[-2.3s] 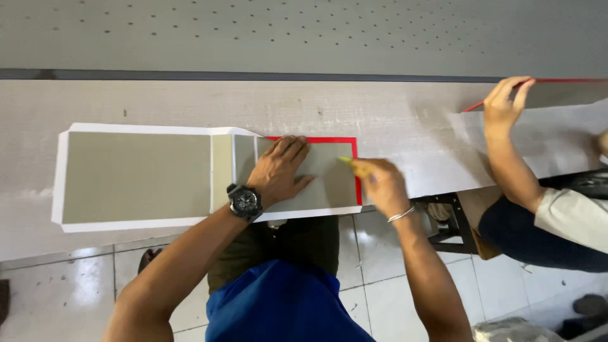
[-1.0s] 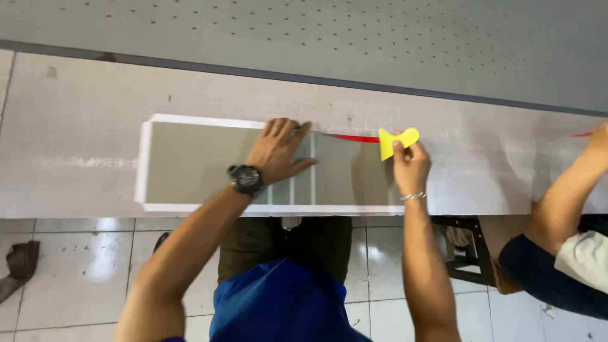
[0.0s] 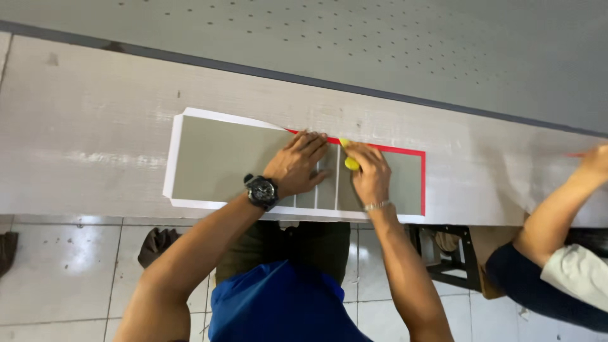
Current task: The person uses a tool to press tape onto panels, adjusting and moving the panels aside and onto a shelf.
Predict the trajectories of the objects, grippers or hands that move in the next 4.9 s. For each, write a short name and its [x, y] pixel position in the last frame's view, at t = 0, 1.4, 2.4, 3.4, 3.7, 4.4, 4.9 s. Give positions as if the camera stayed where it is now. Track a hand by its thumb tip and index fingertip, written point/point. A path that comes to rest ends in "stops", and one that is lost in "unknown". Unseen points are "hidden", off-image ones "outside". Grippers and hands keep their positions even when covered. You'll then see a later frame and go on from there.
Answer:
yellow plastic scraper: [350, 156] [419, 147] [426, 151] [325, 148] [334, 180] [306, 146] [280, 138]
grey board panel with red covering: [296, 169] [344, 178] [360, 185] stops
left hand: [327, 175]/[330, 145] [335, 171]/[332, 133] [343, 192]/[343, 155] [310, 170]/[303, 145] [301, 178]/[301, 146] [304, 182]/[298, 147] [294, 212]/[285, 181]
right hand: [352, 159]/[345, 150] [413, 146]/[416, 141] [419, 161]/[424, 156] [328, 152]/[322, 146] [343, 183]/[336, 183] [302, 150]/[304, 146] [276, 139]/[272, 138]

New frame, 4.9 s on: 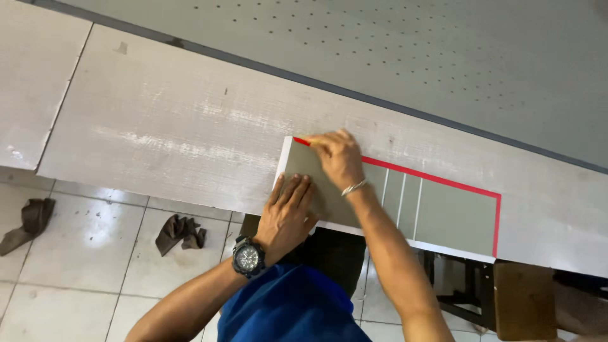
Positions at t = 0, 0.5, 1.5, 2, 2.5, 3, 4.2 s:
yellow plastic scraper: [313, 143] [321, 131] [397, 157] [521, 218] [518, 222] [520, 228] [433, 178]
grey board panel with red covering: [388, 198] [389, 200] [395, 204] [388, 203] [365, 199] [284, 142] [289, 191]
left hand: [318, 216]/[313, 185] [312, 214]/[313, 187] [311, 210]/[314, 191] [382, 203]/[381, 158] [370, 181]/[353, 166] [298, 193]/[305, 198] [335, 204]/[346, 178]
right hand: [310, 143]/[306, 142] [321, 134]/[313, 128] [391, 161]/[398, 158] [518, 216]/[521, 215] [515, 217]/[518, 223] [518, 226]/[518, 225] [425, 178]/[431, 184]

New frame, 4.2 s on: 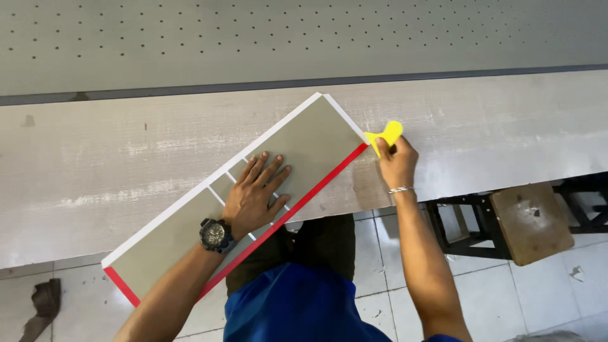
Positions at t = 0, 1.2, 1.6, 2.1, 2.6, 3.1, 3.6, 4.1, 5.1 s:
yellow plastic scraper: [384, 137] [393, 174] [416, 160] [341, 188] [364, 121] [394, 199] [395, 167] [345, 168] [348, 167]
grey board panel with red covering: [237, 200] [242, 218] [244, 221] [241, 223] [244, 213] [242, 216] [240, 199] stops
grey board panel with white flaps: hidden hidden hidden hidden hidden hidden hidden outside [49, 28]
left hand: [289, 196]/[291, 168] [353, 159]/[367, 141] [353, 158]/[362, 144] [353, 150]/[355, 148] [333, 116]/[341, 115] [347, 129]/[347, 129] [354, 137]/[365, 128] [204, 36]/[187, 18] [81, 47]/[66, 57]
right hand: [375, 139]/[384, 144] [387, 173]/[395, 175] [408, 160]/[417, 164] [349, 194]/[346, 184] [356, 124]/[356, 122] [391, 200]/[391, 198] [386, 170]/[387, 165] [342, 174]/[341, 169] [345, 172]/[345, 166]

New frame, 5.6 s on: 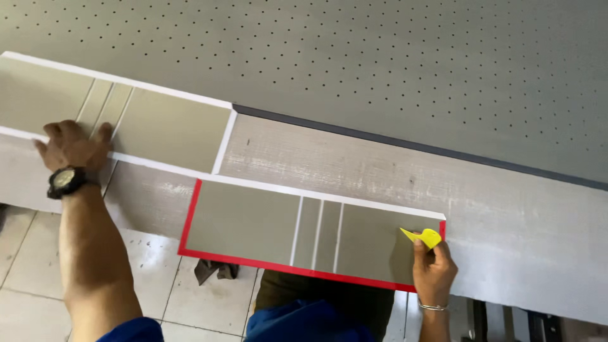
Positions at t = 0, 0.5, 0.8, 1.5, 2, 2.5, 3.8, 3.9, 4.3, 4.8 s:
yellow plastic scraper: [422, 237] [482, 244] [481, 238] [485, 201] [468, 244] [504, 226] [518, 234] [497, 224] [431, 224] [476, 225]
grey board panel with red covering: [313, 234] [313, 234] [313, 234] [340, 221] [339, 222] [342, 220] [342, 223] [343, 223] [343, 223] [357, 225]
grey board panel with white flaps: [100, 114] [147, 138] [178, 153] stops
right hand: [420, 242]/[422, 234] [478, 247]/[481, 250] [477, 242]/[480, 235] [480, 211]/[485, 207] [475, 259]/[471, 244] [500, 233]/[499, 226] [506, 235]/[506, 229] [492, 231]/[495, 225] [429, 228]/[433, 227] [472, 225]/[474, 224]

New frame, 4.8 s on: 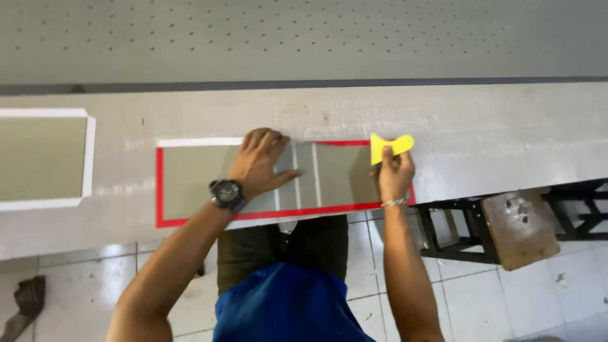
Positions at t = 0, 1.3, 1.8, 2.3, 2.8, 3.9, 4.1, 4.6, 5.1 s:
yellow plastic scraper: [389, 147] [373, 171] [339, 152] [389, 154] [354, 146] [361, 150] [362, 136] [372, 154] [282, 154]
grey board panel with red covering: [286, 180] [327, 181] [328, 181] [335, 182] [377, 177] [376, 181] stops
left hand: [300, 177]/[289, 140] [323, 169]/[324, 155] [319, 169]/[324, 157] [279, 171]/[265, 133] [324, 171]/[320, 148] [311, 189]/[310, 158] [309, 184]/[308, 159] [298, 177]/[297, 170] [285, 227]/[279, 205]
right hand: [387, 148]/[388, 147] [380, 175]/[373, 167] [343, 162]/[343, 158] [388, 152]/[390, 147] [355, 150]/[352, 144] [359, 155]/[362, 157] [351, 140]/[350, 133] [368, 160]/[370, 158] [291, 160]/[285, 155]

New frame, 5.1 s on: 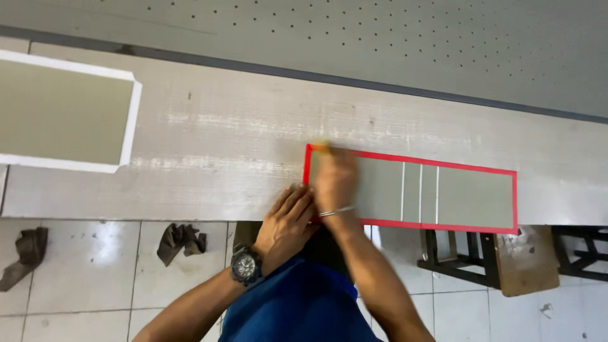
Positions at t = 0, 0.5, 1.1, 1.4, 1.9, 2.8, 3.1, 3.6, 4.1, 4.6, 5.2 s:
yellow plastic scraper: [323, 147] [365, 151] [552, 212] [534, 215] [521, 221] [407, 188] [297, 217] [494, 166] [479, 182] [602, 88] [305, 64]
grey board panel with red covering: [410, 192] [413, 192] [419, 191] [404, 183] [403, 183] [410, 168] [414, 170] [410, 168] [363, 157] outside outside
grey board panel with white flaps: [65, 112] [65, 112] [65, 112] [65, 112] [65, 112] [65, 112] [65, 112] [65, 112] [65, 112] outside outside
left hand: [317, 223]/[315, 200] [318, 222]/[318, 199] [326, 217]/[322, 194] [322, 219]/[313, 177] [333, 215]/[311, 192] [298, 188]/[315, 187] [299, 187]/[314, 189] [315, 210]/[315, 185] [277, 178]/[263, 151] [144, 135]/[106, 109] [163, 139]/[124, 119]
right hand: [331, 156]/[326, 149] [364, 151]/[368, 152] [546, 208]/[550, 218] [528, 213]/[526, 214] [515, 223]/[519, 213] [409, 199]/[411, 195] [309, 218]/[304, 208] [483, 165]/[501, 164] [482, 182]/[479, 178] [589, 88]/[585, 92] [320, 52]/[325, 56]

